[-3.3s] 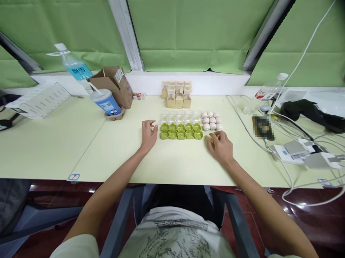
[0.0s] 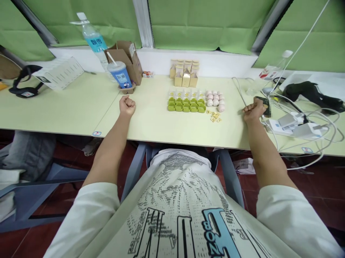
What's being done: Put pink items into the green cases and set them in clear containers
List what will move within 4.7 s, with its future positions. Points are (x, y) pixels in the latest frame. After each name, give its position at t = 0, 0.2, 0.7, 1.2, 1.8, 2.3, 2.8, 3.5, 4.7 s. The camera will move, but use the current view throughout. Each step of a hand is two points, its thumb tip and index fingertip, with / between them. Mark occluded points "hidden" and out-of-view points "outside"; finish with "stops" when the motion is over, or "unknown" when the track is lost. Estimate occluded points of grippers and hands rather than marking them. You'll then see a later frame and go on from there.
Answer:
left hand: (127, 96)/(122, 102) (126, 95)/(120, 102) (119, 94)/(120, 104) (113, 94)/(122, 94) (112, 95)/(124, 94) (116, 96)/(124, 93) (115, 97)/(125, 92) (114, 97)/(125, 92) (157, 91)/(156, 92)
right hand: (254, 100)/(256, 107) (256, 101)/(257, 109) (266, 103)/(264, 112) (262, 102)/(258, 102) (262, 102)/(249, 100) (263, 104)/(247, 102) (257, 106)/(245, 102) (258, 105)/(246, 101) (226, 95)/(230, 90)

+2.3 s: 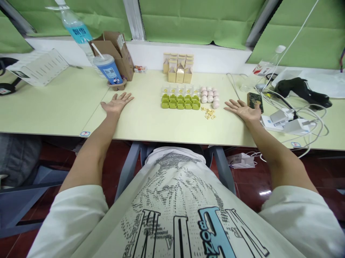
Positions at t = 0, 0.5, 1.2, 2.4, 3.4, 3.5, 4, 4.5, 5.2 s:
green plastic case: (165, 105) (165, 105) (165, 105) (165, 105) (165, 105) (164, 104) (170, 114) (175, 111) (175, 111)
green plastic case: (165, 98) (165, 98) (165, 98) (165, 98) (165, 98) (164, 98) (165, 105) (165, 113) (181, 106)
small yellow clip: hidden hidden hidden hidden hidden hidden hidden (207, 112) (184, 105)
left hand: (106, 94)/(115, 90) (104, 94)/(115, 89) (104, 94)/(115, 88) (150, 88)/(149, 89) (164, 101)/(165, 100) (164, 101)/(165, 100) (168, 112)/(168, 111) (169, 118)/(168, 115) (182, 116)/(183, 98)
right hand: (257, 101)/(242, 98) (251, 102)/(239, 98) (252, 101)/(240, 97) (221, 91)/(225, 86) (192, 104)/(188, 104) (189, 104)/(184, 105) (207, 120)/(210, 116) (209, 115)/(209, 115) (186, 107)/(183, 110)

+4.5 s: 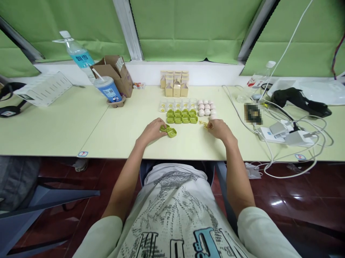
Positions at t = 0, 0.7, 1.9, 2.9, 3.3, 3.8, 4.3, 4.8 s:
green plastic case: (164, 129) (178, 126) (181, 121) (182, 125) (182, 125) (181, 125) (181, 128) (186, 128)
small yellow clip: (206, 126) (180, 126) (182, 122) hidden hidden hidden hidden hidden
left hand: (168, 134)/(166, 131) (180, 135)/(179, 117) (180, 129)/(179, 116) (181, 133)/(180, 117) (179, 122)/(179, 125) (181, 122)/(176, 125) (181, 122)/(177, 126) (182, 123)/(180, 127)
right hand: (208, 129)/(207, 129) (183, 127)/(180, 130) (190, 118)/(191, 116) (182, 125)/(183, 122) (181, 125)/(182, 121) (181, 124)/(181, 121) (181, 124)/(182, 124) (180, 125)/(184, 124)

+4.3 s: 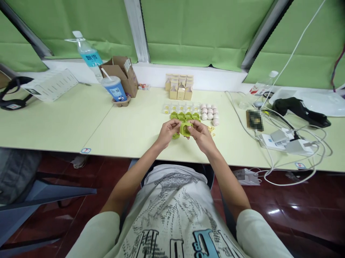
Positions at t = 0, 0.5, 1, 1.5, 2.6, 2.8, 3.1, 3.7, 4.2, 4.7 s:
green plastic case: (176, 135) (176, 135) (176, 135) (176, 135) (176, 135) (176, 135) (176, 135) (178, 132) (179, 128) (185, 127)
green plastic case: (185, 130) (190, 130) (165, 117) (164, 120) (167, 114) stops
small yellow clip: hidden hidden hidden hidden hidden hidden hidden (208, 128) (209, 125) (185, 128)
left hand: (186, 124)/(182, 128) (187, 125)/(184, 129) (164, 113)/(162, 116) (162, 120)/(160, 122) (165, 124)/(168, 122) (165, 124)/(168, 123) (167, 124)/(168, 125) (176, 136)/(180, 129) (177, 133)/(182, 125) (183, 132)/(186, 122)
right hand: (186, 126)/(186, 126) (184, 127)/(188, 127) (196, 117)/(194, 117) (198, 119)/(194, 120) (197, 122)/(192, 122) (204, 122)/(199, 121) (209, 134)/(207, 132) (211, 132)/(208, 130) (211, 126)/(208, 123) (184, 128)/(185, 129)

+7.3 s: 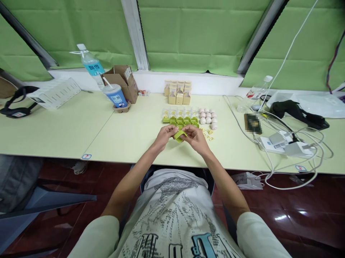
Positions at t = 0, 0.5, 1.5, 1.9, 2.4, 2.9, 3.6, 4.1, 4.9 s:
green plastic case: (180, 135) (182, 134) (167, 124) (169, 124) hidden hidden (167, 124) stops
green plastic case: (173, 126) (173, 126) (173, 126) (173, 126) (174, 125) (173, 126) (171, 136) (170, 144) (171, 129)
green plastic case: (173, 120) (173, 120) (173, 120) (173, 120) (174, 119) hidden hidden (174, 137) (174, 137)
green plastic case: (181, 126) (181, 126) (181, 126) (181, 126) (181, 126) (180, 126) (180, 137) (181, 145) (181, 145)
green plastic case: (180, 120) (180, 120) (180, 120) (180, 120) (180, 120) (180, 120) (183, 130) (184, 138) (184, 138)
left hand: (182, 128)/(177, 133) (179, 131)/(176, 131) (161, 127)/(162, 128) (163, 128)/(165, 127) (171, 123)/(174, 122) (171, 122)/(178, 123) (180, 132)/(179, 134) (171, 141)/(172, 139) (172, 134)/(174, 124)
right hand: (178, 136)/(181, 133) (178, 132)/(181, 130) (187, 129)/(186, 127) (188, 129)/(185, 128) (191, 121)/(186, 119) (197, 121)/(191, 119) (192, 128)/(188, 127) (206, 136)/(205, 135) (206, 137)/(202, 135)

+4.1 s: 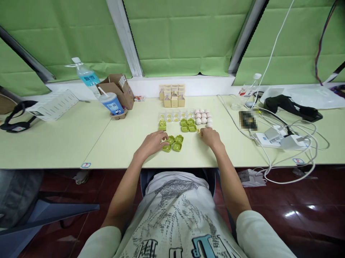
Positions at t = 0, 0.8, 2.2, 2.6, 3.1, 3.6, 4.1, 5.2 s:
green plastic case: (167, 147) (166, 131) (176, 130) (177, 134) (177, 132) (180, 136) (174, 139) (171, 118)
small yellow clip: hidden (198, 133) (177, 133) (177, 133) (177, 133) hidden hidden (171, 117)
left hand: (168, 144)/(168, 142) (167, 137)/(169, 127) (176, 135)/(179, 128) (179, 140)/(178, 129) (177, 136)/(176, 128) (180, 140)/(178, 132) (176, 133)/(172, 134) (161, 124)/(156, 120)
right hand: (202, 136)/(201, 136) (202, 137)/(199, 135) (178, 133)/(175, 133) (178, 134)/(176, 137) (179, 132)/(181, 125) (177, 137)/(180, 132) (173, 139)/(177, 137) (171, 120)/(173, 117)

